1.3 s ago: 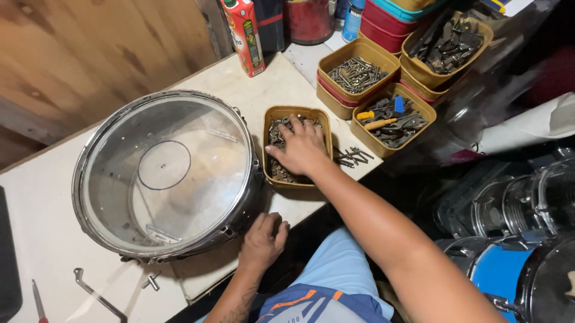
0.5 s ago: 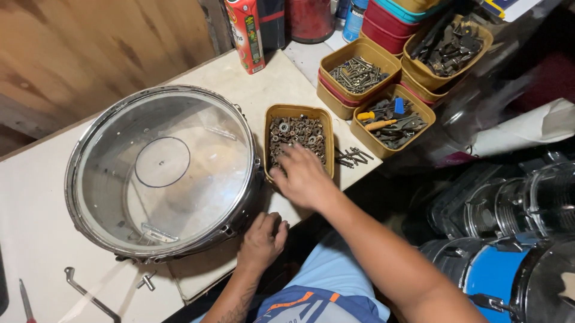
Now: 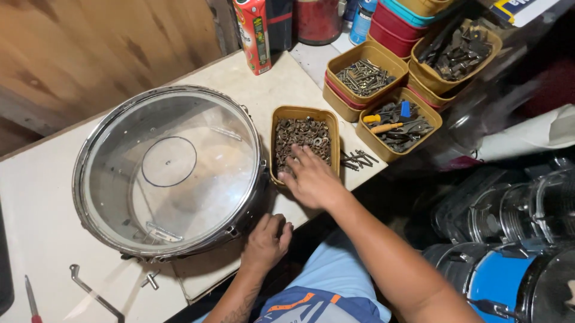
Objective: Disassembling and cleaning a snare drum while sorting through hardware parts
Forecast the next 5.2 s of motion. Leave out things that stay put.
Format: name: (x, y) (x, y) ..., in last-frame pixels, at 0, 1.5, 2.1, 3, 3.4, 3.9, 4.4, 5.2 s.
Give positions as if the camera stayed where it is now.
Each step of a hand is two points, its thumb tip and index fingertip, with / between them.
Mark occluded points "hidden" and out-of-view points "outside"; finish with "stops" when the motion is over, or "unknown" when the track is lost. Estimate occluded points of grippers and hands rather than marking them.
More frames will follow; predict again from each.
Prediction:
right hand: (277, 174)/(285, 157) (278, 145)/(299, 123) (272, 190)/(286, 162) (258, 189)/(277, 160) (278, 160)/(302, 140) (264, 192)/(288, 161) (273, 164)/(281, 140) (294, 162)/(295, 142)

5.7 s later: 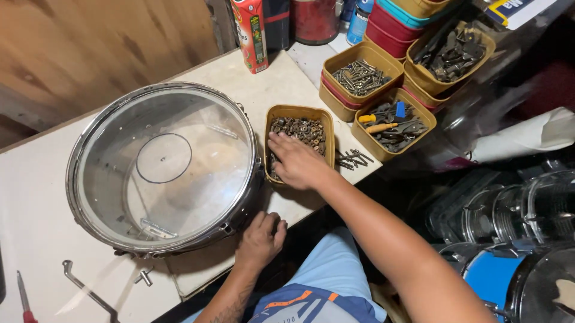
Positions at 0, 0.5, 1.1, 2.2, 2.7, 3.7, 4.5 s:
right hand: (272, 164)/(267, 141) (281, 190)/(285, 159) (275, 166)/(275, 146) (286, 159)/(274, 143) (293, 137)/(278, 119) (295, 160)/(286, 144) (275, 177)/(276, 154)

